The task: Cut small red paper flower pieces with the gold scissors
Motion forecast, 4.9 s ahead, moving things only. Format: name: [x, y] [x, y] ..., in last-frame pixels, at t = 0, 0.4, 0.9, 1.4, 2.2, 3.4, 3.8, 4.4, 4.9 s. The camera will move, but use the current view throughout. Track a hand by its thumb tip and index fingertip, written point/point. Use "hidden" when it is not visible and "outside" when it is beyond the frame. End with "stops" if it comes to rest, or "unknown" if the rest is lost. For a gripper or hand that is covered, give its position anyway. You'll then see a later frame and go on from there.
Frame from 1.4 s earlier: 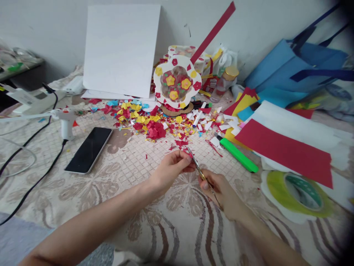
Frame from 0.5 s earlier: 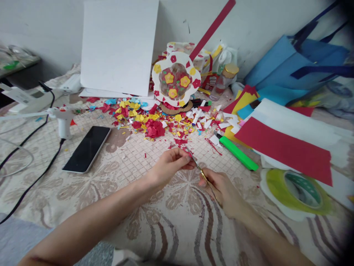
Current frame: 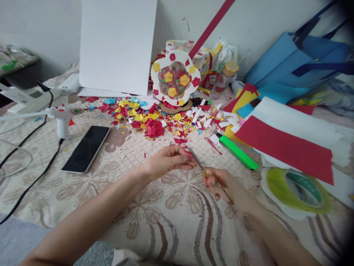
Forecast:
gold scissors: [206, 174] [206, 175] [206, 175] [206, 175] [210, 167] [212, 177] [211, 177] [208, 177] [206, 173]
small red paper flower piece: [190, 154] [190, 156] [189, 155] [189, 156] [189, 154] [184, 153] [184, 154] [184, 156] [180, 149]
left hand: [192, 158]/[188, 159] [193, 159]/[189, 160] [193, 159]/[188, 160] [193, 160]/[188, 161] [195, 160]/[188, 161] [184, 152]/[181, 152] [185, 154]/[182, 154] [185, 155]/[182, 157] [180, 145]/[176, 148]
right hand: [202, 180]/[208, 188] [200, 182]/[211, 188] [201, 180]/[210, 189] [199, 179]/[213, 189] [206, 171]/[208, 179] [207, 183]/[217, 191] [205, 185]/[220, 191] [202, 183]/[221, 189] [200, 178]/[211, 185]

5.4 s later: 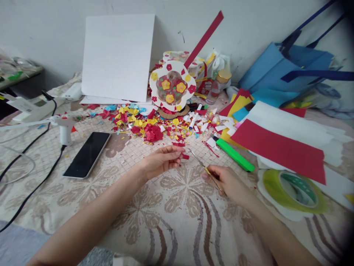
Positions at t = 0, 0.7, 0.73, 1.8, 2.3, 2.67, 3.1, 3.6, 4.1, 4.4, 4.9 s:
gold scissors: [207, 171] [207, 171] [207, 171] [204, 175] [203, 175] [203, 176] [203, 176] [201, 175] [202, 173] [202, 177] [204, 177]
right hand: [201, 175]/[214, 183] [202, 179]/[211, 185] [202, 178]/[211, 185] [198, 181]/[208, 189] [199, 180]/[207, 189] [198, 181]/[208, 190] [197, 180]/[209, 190] [195, 180]/[206, 189] [199, 177]/[203, 187] [201, 179]/[207, 191] [200, 182]/[210, 191]

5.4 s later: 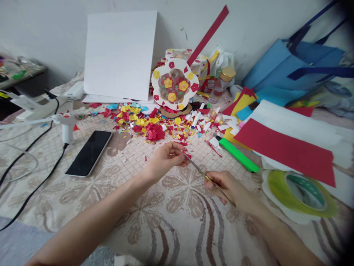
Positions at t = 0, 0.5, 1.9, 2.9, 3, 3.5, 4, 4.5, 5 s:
left hand: [188, 157]/[183, 151] [188, 157]/[183, 151] [182, 152]/[178, 148] [183, 151]/[178, 147] [183, 151]/[178, 147] [180, 149]/[176, 145] [182, 154]/[179, 150] stops

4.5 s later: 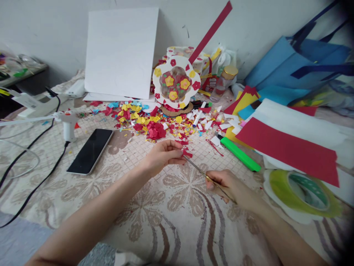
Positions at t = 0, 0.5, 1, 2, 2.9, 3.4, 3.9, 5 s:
gold scissors: [208, 178] [208, 178] [206, 175] [219, 158] stops
small red paper flower piece: [183, 153] [183, 154] [180, 149] [195, 166] [199, 170] stops
left hand: [184, 154]/[181, 149] [184, 154]/[181, 149] [181, 149]/[176, 146] [198, 166]/[192, 157] [202, 171]/[194, 163] [200, 170]/[194, 164] [193, 171]/[197, 168] [197, 169]/[194, 161]
right hand: [203, 183]/[213, 191] [203, 184]/[211, 192] [200, 178]/[214, 187] [205, 168]/[202, 167] [204, 170]/[202, 171] [203, 169]/[200, 171] [200, 170]/[201, 173] [202, 169]/[202, 174]

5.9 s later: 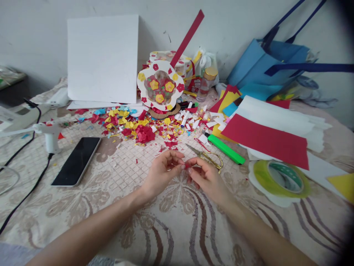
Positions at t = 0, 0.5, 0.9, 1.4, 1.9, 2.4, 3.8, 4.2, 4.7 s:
left hand: [185, 166]/[182, 159] [189, 167]/[183, 161] [187, 167]/[183, 160] [187, 169]/[183, 163] [188, 169]/[184, 164] [185, 171]/[183, 164] [155, 139]/[157, 139] [166, 146]/[165, 147] [174, 162]/[181, 161]
right hand: [189, 169]/[187, 170] [194, 169]/[193, 173] [192, 169]/[190, 173] [187, 171]/[185, 172] [192, 171]/[192, 173] [189, 170]/[190, 173] [198, 159]/[196, 167] [246, 143]/[246, 133] [246, 142]/[245, 140]

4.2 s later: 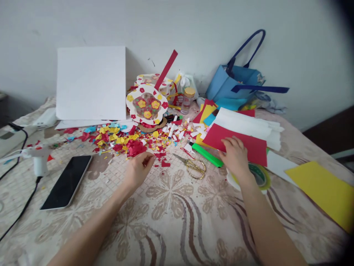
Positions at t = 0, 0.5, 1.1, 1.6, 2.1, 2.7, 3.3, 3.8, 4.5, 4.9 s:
large red paper sheet: [237, 144] [235, 144] [191, 166] [180, 190] [179, 191] [175, 194] [188, 205] [191, 201] [194, 190] [193, 189]
left hand: [155, 159]/[154, 159] [163, 172]/[170, 170] [152, 157]/[154, 154] [141, 182]/[145, 178] [136, 204]/[143, 197] [139, 201]/[147, 188] [157, 230]/[170, 214] [164, 219]/[170, 218] [170, 201]/[167, 208] [170, 200]/[166, 207]
right hand: [222, 149]/[221, 140] [222, 148]/[222, 146] [194, 188]/[185, 182] [223, 203]/[216, 189] [212, 216]/[203, 199] [191, 217]/[177, 215] [216, 227]/[202, 225] [219, 220]/[209, 216] [219, 214]/[221, 218] [215, 212]/[222, 222]

